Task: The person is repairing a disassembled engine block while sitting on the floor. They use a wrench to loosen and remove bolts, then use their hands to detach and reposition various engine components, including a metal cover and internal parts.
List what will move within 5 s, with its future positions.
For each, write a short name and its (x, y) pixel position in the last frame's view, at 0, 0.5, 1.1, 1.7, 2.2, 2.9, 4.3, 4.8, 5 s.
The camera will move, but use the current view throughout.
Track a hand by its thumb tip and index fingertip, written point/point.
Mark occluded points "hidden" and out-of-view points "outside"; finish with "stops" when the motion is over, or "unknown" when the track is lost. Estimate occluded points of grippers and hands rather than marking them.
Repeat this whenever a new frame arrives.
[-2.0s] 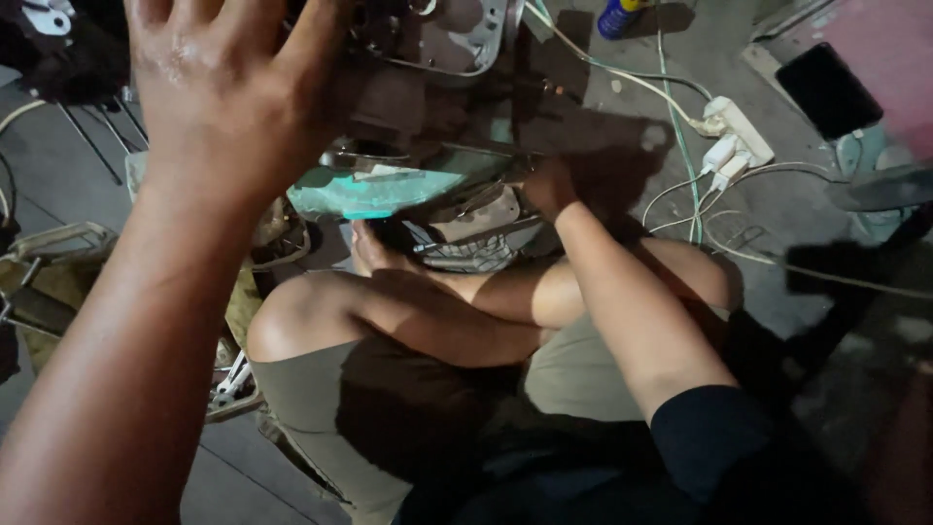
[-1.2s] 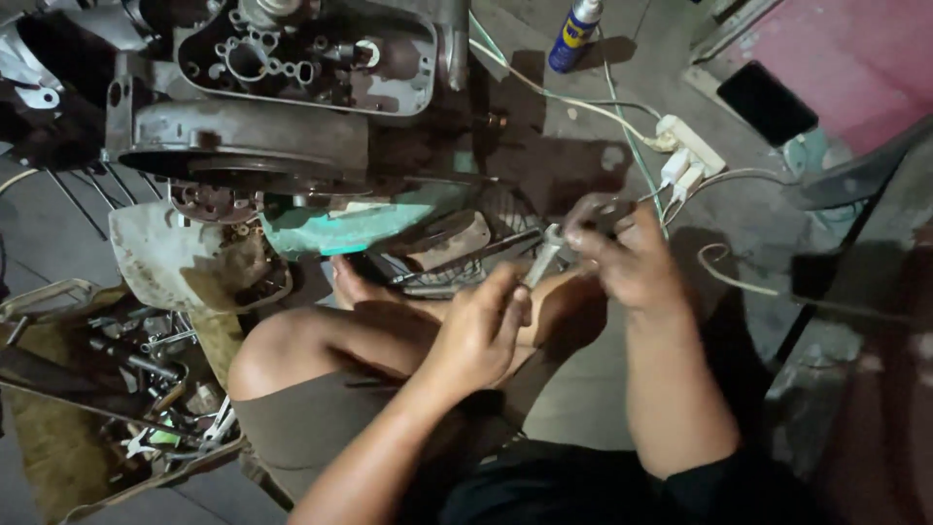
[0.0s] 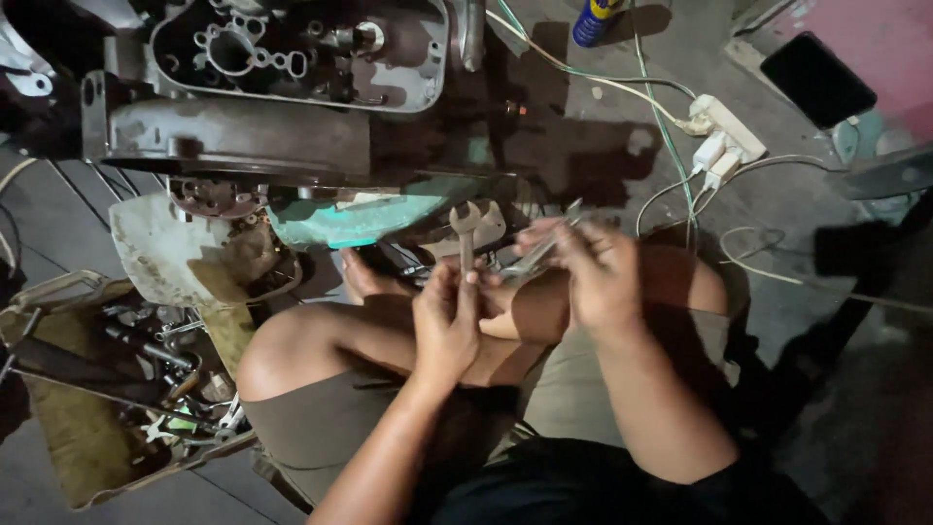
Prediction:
larger open-end wrench: (466, 255) (438, 212) (464, 178) (486, 160) (516, 127) hidden (525, 151) (521, 157) (508, 195)
smaller open-end wrench: (542, 248) (566, 177) (590, 123) (563, 147) hidden hidden (577, 97) stops
left hand: (472, 276)/(482, 267) (431, 248)/(443, 226) (436, 233)/(442, 213) (461, 210)/(463, 193) (483, 182)/(489, 180) (535, 58)/(508, 90) (547, 232)/(564, 208) (534, 219)/(543, 189) (517, 258)/(530, 225)
right hand: (556, 224)/(533, 222) (580, 165)/(546, 148) (582, 120)/(589, 119) (553, 155)/(561, 149) (539, 164)/(536, 165) (512, 204)/(532, 160) (556, 113)/(543, 88) (572, 113)/(543, 90) (565, 113)/(540, 97)

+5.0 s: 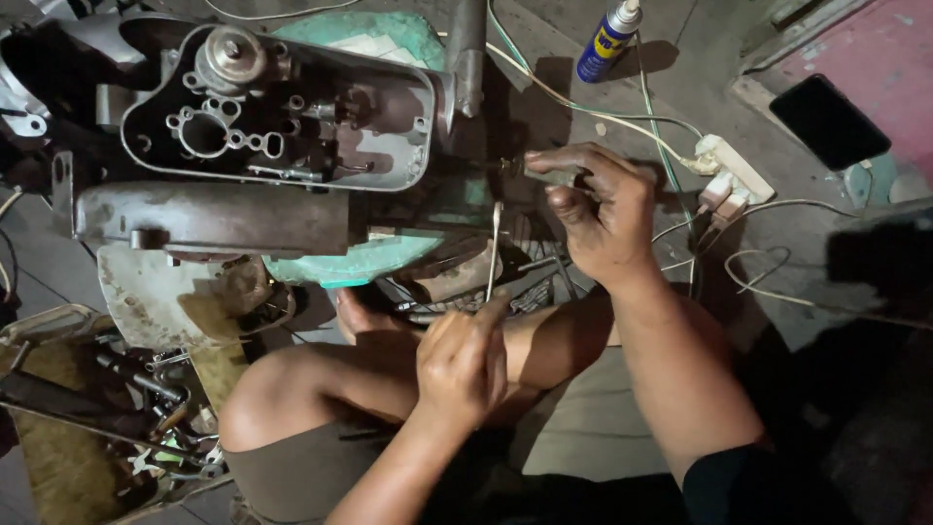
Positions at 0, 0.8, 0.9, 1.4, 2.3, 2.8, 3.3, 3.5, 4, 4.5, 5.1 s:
larger open-end wrench: (493, 260) (456, 236) (448, 240) (414, 295) hidden hidden hidden hidden outside outside outside
smaller open-end wrench: (558, 176) (546, 222) (550, 237) (561, 213) (582, 167) (546, 186) (533, 153) (534, 224) (525, 226) (524, 133) (521, 212)
left hand: (501, 324)/(514, 291) (452, 295)/(463, 269) (447, 294)/(458, 269) (380, 349)/(410, 357) (406, 274)/(422, 280) (392, 271)/(390, 271) (296, 250)/(205, 221) (212, 182)/(205, 147) (188, 145)/(188, 119) (220, 159)/(212, 144) (226, 157)/(210, 131)
right hand: (546, 193)/(525, 165) (509, 222)/(517, 201) (519, 228)/(519, 213) (551, 158)/(548, 165) (598, 146)/(590, 154) (536, 198)/(546, 187) (509, 168)/(505, 156) (515, 220)/(509, 201) (527, 269)/(534, 228) (555, 95)/(532, 59) (519, 248)/(524, 203)

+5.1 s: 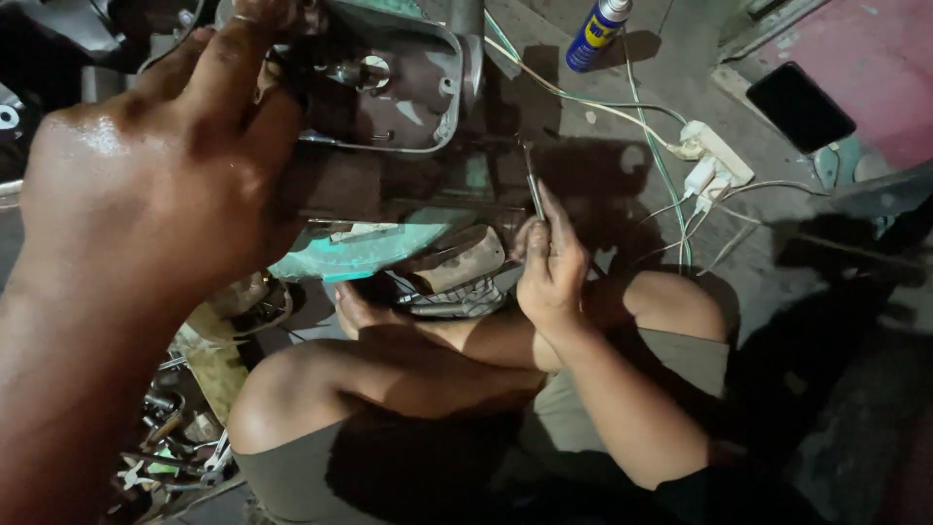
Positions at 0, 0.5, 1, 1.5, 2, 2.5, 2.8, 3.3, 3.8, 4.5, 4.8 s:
smaller open-end wrench: (535, 193) (522, 113) (543, 174) (567, 175) (588, 176) (561, 90) (538, 96) (539, 92) (525, 191) (532, 114) (534, 91)
left hand: (266, 128)/(252, 99) (278, 109)/(270, 79) (279, 113)/(259, 86) (277, 113)/(268, 77) (281, 119)/(268, 83) (278, 111)/(266, 86) (280, 110)/(267, 97) (283, 120)/(262, 76) (264, 156)/(262, 62) (285, 119)/(262, 60) (276, 137)/(279, 64)
right hand: (534, 227)/(537, 183) (536, 103)/(528, 79) (554, 201)/(557, 173) (543, 207)/(531, 184) (612, 171)/(612, 161) (581, 43)/(584, 51) (543, 37)/(548, 60) (540, 50)/(552, 59) (515, 260)/(523, 228) (507, 189)/(513, 174) (537, 49)/(533, 40)

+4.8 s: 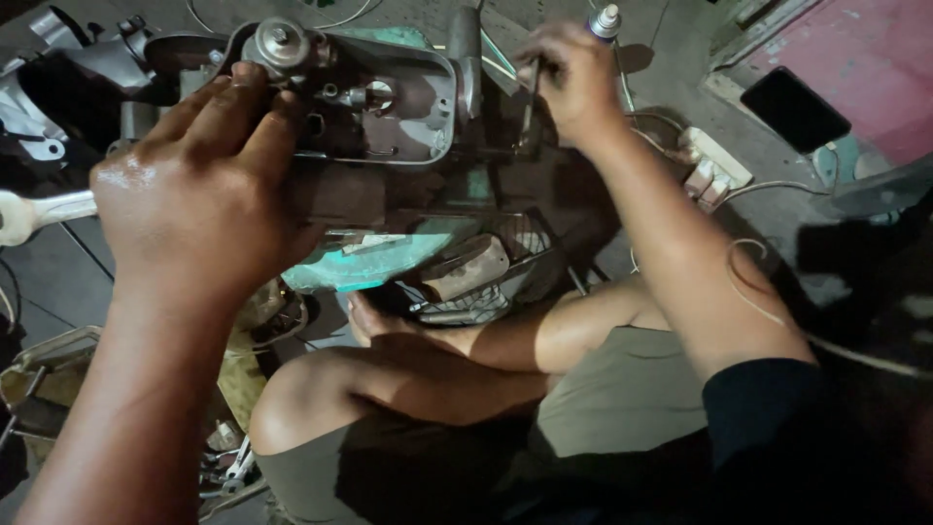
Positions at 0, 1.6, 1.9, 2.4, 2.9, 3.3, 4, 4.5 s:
larger open-end wrench: (61, 207) hidden hidden hidden hidden hidden (555, 180) (547, 174)
smaller open-end wrench: (529, 105) hidden hidden hidden (499, 211) (515, 205) hidden hidden
engine stud with copper nuts: (519, 147) hidden hidden hidden hidden hidden (519, 169) (518, 161)
left hand: (281, 159)/(281, 94) (514, 359)/(523, 344) (581, 250)/(568, 248) (616, 170)/(596, 193) (564, 114)/(580, 141) (556, 231)/(559, 232) (540, 262)/(543, 254) (531, 250)/(538, 254)
right hand: (530, 65)/(526, 57) (600, 177)/(581, 185) (551, 213)/(536, 209) (545, 225)/(537, 238) (514, 247)/(508, 246) (531, 230)/(509, 240) (504, 238)/(485, 255) (491, 201)/(491, 199)

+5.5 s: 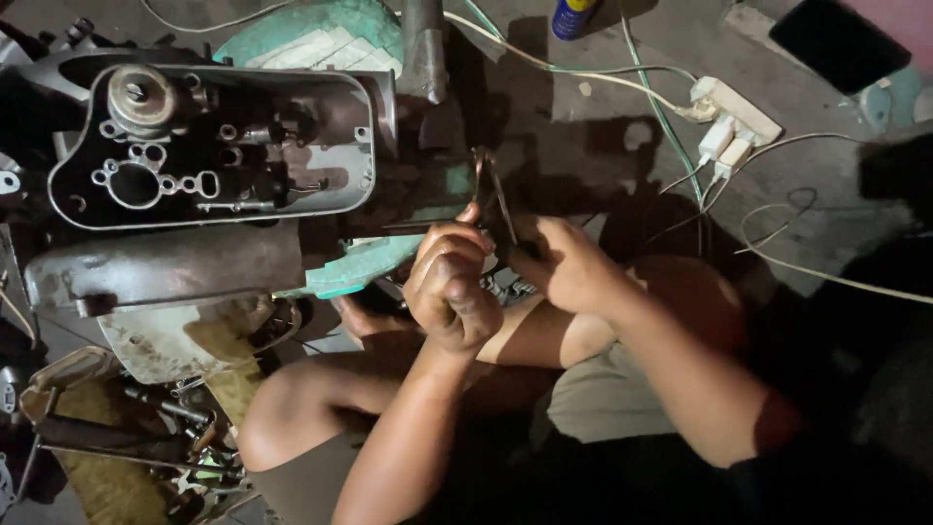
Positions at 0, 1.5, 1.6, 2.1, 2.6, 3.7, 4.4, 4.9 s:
larger open-end wrench: (475, 197) (476, 202) (475, 201) (472, 201) (473, 200) (438, 245) hidden hidden
smaller open-end wrench: (503, 204) (480, 131) (482, 130) (484, 115) (496, 107) (513, 155) (520, 164) (515, 172)
engine stud with copper nuts: (481, 156) (483, 159) (482, 157) (480, 158) (479, 159) (479, 158) (478, 169) (472, 173)
left hand: (455, 293)/(485, 281) (453, 276)/(481, 284) (458, 278)/(487, 284) (472, 276)/(491, 288) (465, 279)/(489, 283) (452, 325)/(443, 352) (347, 373)/(404, 375) (450, 338)/(444, 365)
right hand: (498, 265)/(508, 238) (463, 63)/(464, 95) (470, 60)/(468, 96) (474, 54)/(478, 52) (493, 52)/(492, 55) (493, 145)/(491, 169) (472, 182)/(492, 171) (469, 197)/(487, 179)

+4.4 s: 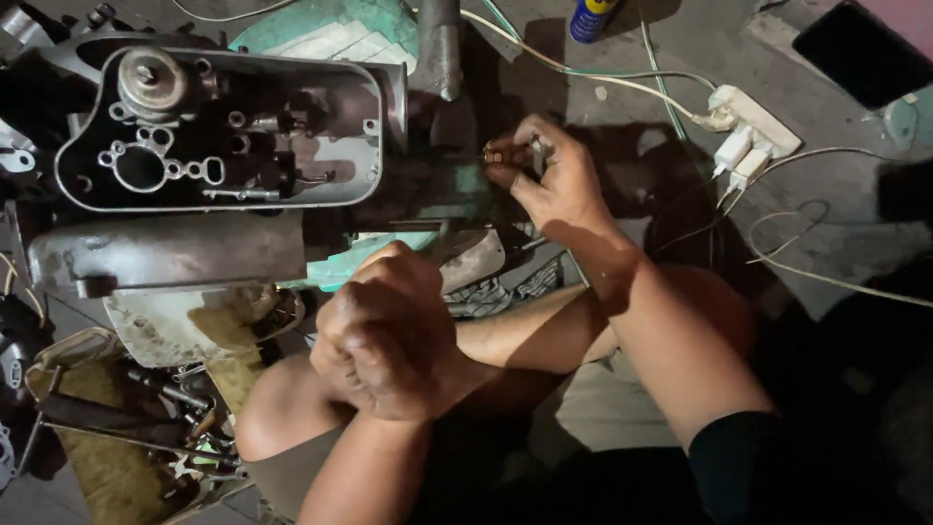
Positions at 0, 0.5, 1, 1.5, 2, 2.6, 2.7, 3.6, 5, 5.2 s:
smaller open-end wrench: (536, 152) (531, 159) (550, 160) (544, 169) (548, 158) (553, 164) (554, 163) (553, 152) (559, 139) (560, 127)
engine stud with copper nuts: (493, 155) (487, 159) (499, 157) (498, 157) (502, 157) (507, 158) (508, 148) (516, 135) (518, 132) (517, 120)
left hand: (352, 344)/(409, 353) (458, 322)/(449, 350) (467, 273)/(463, 313) (456, 267)/(456, 309) (457, 267)/(459, 305) (401, 264)/(423, 297) (386, 261)/(405, 290) (330, 253)/(306, 247) stops
right hand: (486, 168)/(508, 158) (482, 183)/(502, 165) (488, 158)/(499, 154) (480, 166)/(502, 154) (508, 172)/(500, 154) (501, 165)/(514, 171) (497, 172)/(517, 148) (509, 154)/(520, 122) (516, 143)/(522, 117) (538, 131)/(555, 115)

